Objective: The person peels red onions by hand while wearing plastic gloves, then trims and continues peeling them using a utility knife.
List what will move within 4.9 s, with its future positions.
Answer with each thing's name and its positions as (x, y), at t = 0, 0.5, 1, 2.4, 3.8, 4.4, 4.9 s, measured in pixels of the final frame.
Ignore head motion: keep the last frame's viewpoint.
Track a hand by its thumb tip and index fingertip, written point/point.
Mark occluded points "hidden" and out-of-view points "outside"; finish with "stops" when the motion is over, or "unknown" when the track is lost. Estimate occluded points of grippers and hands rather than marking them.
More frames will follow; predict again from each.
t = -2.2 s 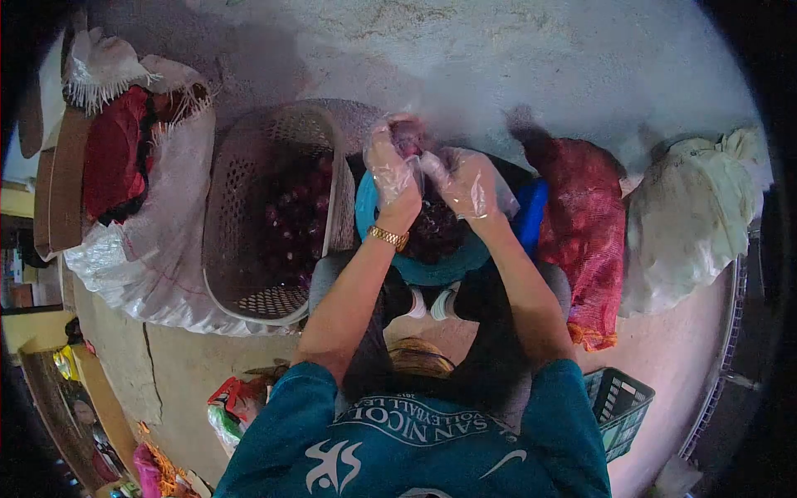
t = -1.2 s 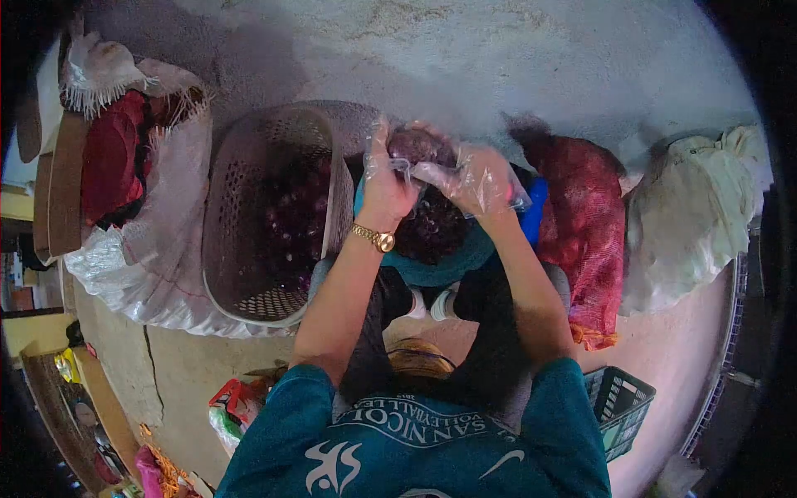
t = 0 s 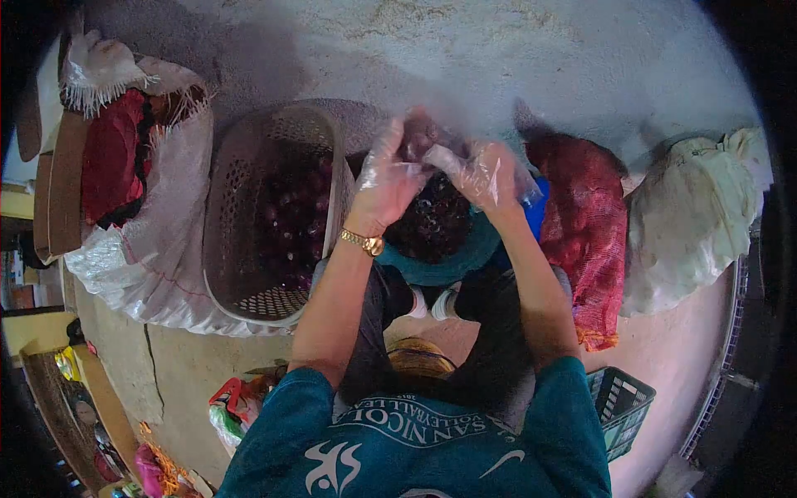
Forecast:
red onion: (418, 138) (409, 137) (405, 144) (392, 130) (424, 137) stops
red utility knife: hidden hidden (479, 184) hidden (472, 149) (470, 149) (466, 160)
left hand: (373, 116)/(425, 113) (394, 128)/(405, 123) (367, 128)/(405, 129) (375, 119)/(387, 112) (397, 115)/(423, 117) (407, 115)/(431, 116) (400, 111)/(422, 116)
right hand: (426, 155)/(459, 158) (415, 157)/(445, 166) (414, 165)/(449, 163) (423, 159)/(426, 178) (431, 171)/(463, 136) (431, 161)/(465, 144) (433, 172)/(453, 153)

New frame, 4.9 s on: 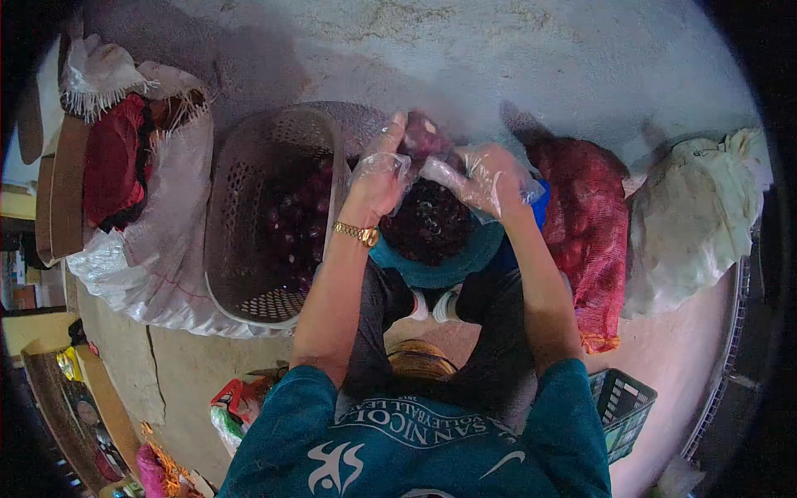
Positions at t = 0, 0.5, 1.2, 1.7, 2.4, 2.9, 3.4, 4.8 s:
red onion: (422, 136) (428, 147) (424, 146) (403, 137) (427, 145) (422, 139) (420, 147) (405, 137)
red utility knife: (464, 163) (469, 154) (463, 165) (459, 178) (464, 149) (461, 155) (461, 169) (475, 141)
left hand: (398, 115)/(421, 120) (405, 118)/(435, 128) (408, 119)/(438, 134) (381, 114)/(401, 123) (416, 133)/(418, 124) (404, 122)/(421, 116) (404, 124)/(420, 123) (389, 125)/(401, 121)
right hand: (432, 176)/(452, 156) (440, 177)/(474, 143) (433, 179)/(455, 154) (441, 193)/(456, 174) (428, 164)/(461, 148) (435, 165)/(456, 157) (437, 175)/(456, 165) (440, 161)/(455, 141)

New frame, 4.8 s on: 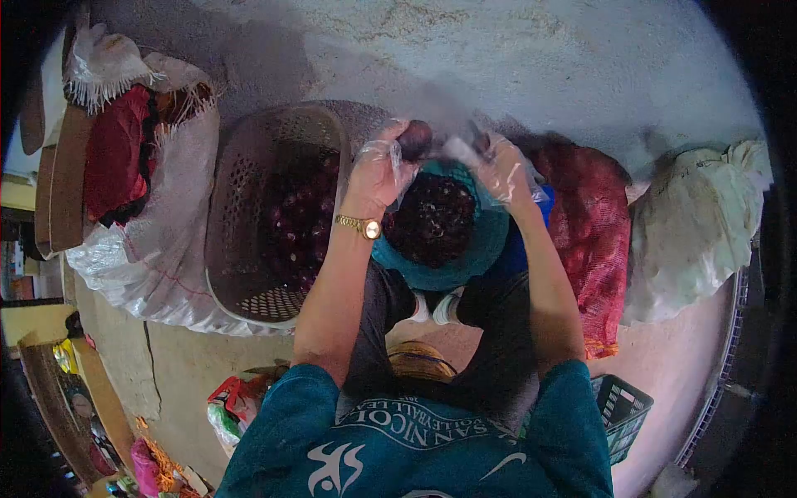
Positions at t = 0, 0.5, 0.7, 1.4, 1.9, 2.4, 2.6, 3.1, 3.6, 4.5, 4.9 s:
red onion: (413, 139) (429, 136) (439, 147) (431, 154) (458, 155) (435, 138) (426, 139) (410, 118) stops
red utility knife: (483, 146) (482, 157) (481, 162) (479, 179) (482, 170) (491, 159) (490, 160) (476, 168) (485, 164) (495, 147) (499, 141)
left hand: (398, 127)/(410, 123) (439, 159)/(431, 113) (452, 172)/(442, 119) (415, 145)/(419, 125) (466, 181)/(453, 143) (451, 144)/(448, 127) (442, 145)/(436, 127) (401, 116)/(410, 97) (376, 106)/(401, 100) (398, 118)/(397, 97) (403, 132)/(404, 97)
right hand: (448, 164)/(463, 145) (456, 137)/(453, 142) (459, 133)/(449, 137) (472, 121)/(451, 144) (482, 117)/(462, 134) (476, 125)/(469, 149) (478, 121)/(464, 144) (473, 148)/(459, 143) (483, 156)/(472, 161) (504, 142)/(498, 167) (509, 157)/(498, 149)

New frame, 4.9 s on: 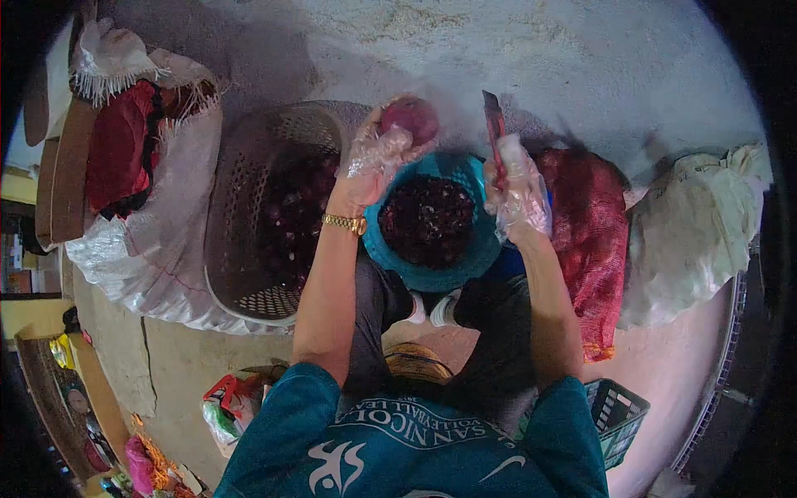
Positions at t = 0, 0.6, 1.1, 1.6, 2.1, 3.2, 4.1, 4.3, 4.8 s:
red onion: (408, 122) (433, 143) (434, 147) (432, 143) (421, 122) (394, 112) (414, 126) (414, 127) (412, 118)
red utility knife: (498, 143) (492, 162) (488, 165) (487, 162) (477, 138) (471, 127) (464, 135) stops
left hand: (403, 132)/(405, 99) (444, 172)/(436, 120) (442, 176)/(440, 125) (443, 171)/(437, 124) (432, 142)/(423, 104) (407, 123)/(384, 90) (432, 151)/(410, 106) (432, 151)/(411, 106) (429, 141)/(404, 100)
right hand: (507, 159)/(496, 151) (458, 185)/(488, 160) (449, 181)/(488, 163) (452, 176)/(489, 160) (438, 152)/(475, 141) (428, 144)/(466, 125) (445, 157)/(470, 131) (444, 158)/(467, 128) (434, 149)/(468, 134)

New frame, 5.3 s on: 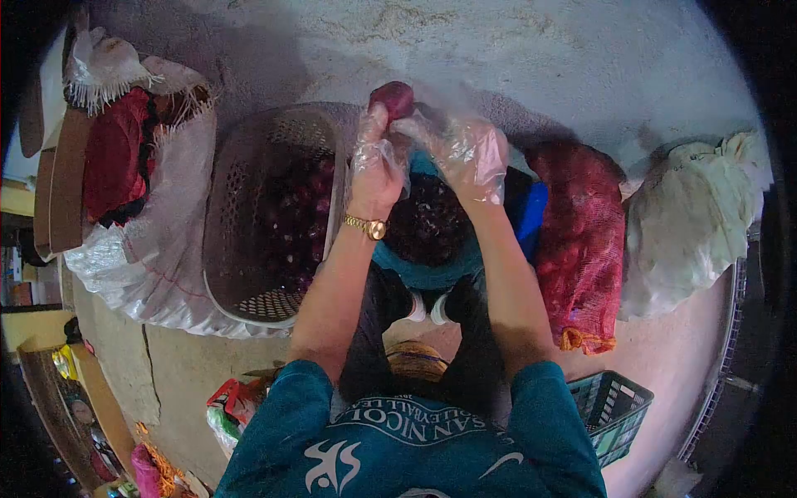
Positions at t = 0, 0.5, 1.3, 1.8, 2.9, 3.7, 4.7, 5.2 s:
red onion: (391, 101) (373, 101) (410, 134) (410, 134) (412, 137) stops
red utility knife: hidden hidden (450, 145) (450, 149) (451, 148) (452, 148) (444, 168) (449, 148)
left hand: (383, 112)/(387, 99) (348, 104)/(376, 94) (379, 108)/(408, 115) (388, 110)/(408, 114) (377, 113)/(406, 122) (387, 109)/(417, 127) (389, 111)/(410, 119) (396, 122)/(407, 128)
right hand: (404, 129)/(441, 124) (413, 136)/(449, 116) (413, 167)/(451, 140) (419, 157)/(442, 151) (424, 161)/(455, 147) (425, 168)/(457, 143) (415, 183)/(441, 170) (421, 169)/(454, 142)

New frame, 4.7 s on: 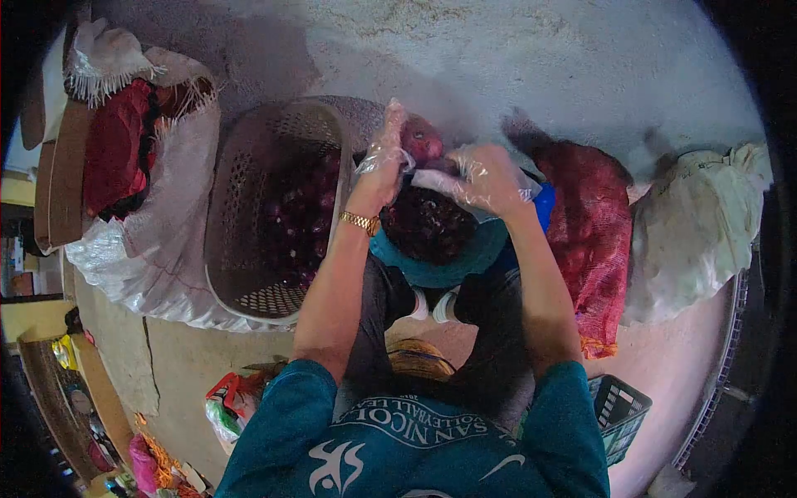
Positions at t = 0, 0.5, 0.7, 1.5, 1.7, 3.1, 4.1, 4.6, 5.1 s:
red onion: (421, 139) (424, 138) (424, 136) (425, 137) (419, 140) (422, 155) (420, 148) (411, 137) (435, 153)
red utility knife: (453, 167) (460, 147) (460, 146) (457, 156) (451, 176) (454, 180) (448, 179) (460, 174) (470, 152)
left hand: (399, 107)/(420, 115) (405, 118)/(416, 124) (404, 113)/(430, 123) (414, 128)/(423, 123) (402, 116)/(419, 116) (416, 126)/(419, 115) (402, 108)/(416, 126) (395, 111)/(414, 124) (424, 120)/(441, 132)
right hand: (424, 182)/(450, 169) (431, 168)/(464, 141) (428, 167)/(464, 143) (429, 167)/(459, 163) (426, 192)/(460, 176) (429, 198)/(466, 183) (428, 197)/(452, 174) (437, 192)/(472, 181) (444, 185)/(469, 149)

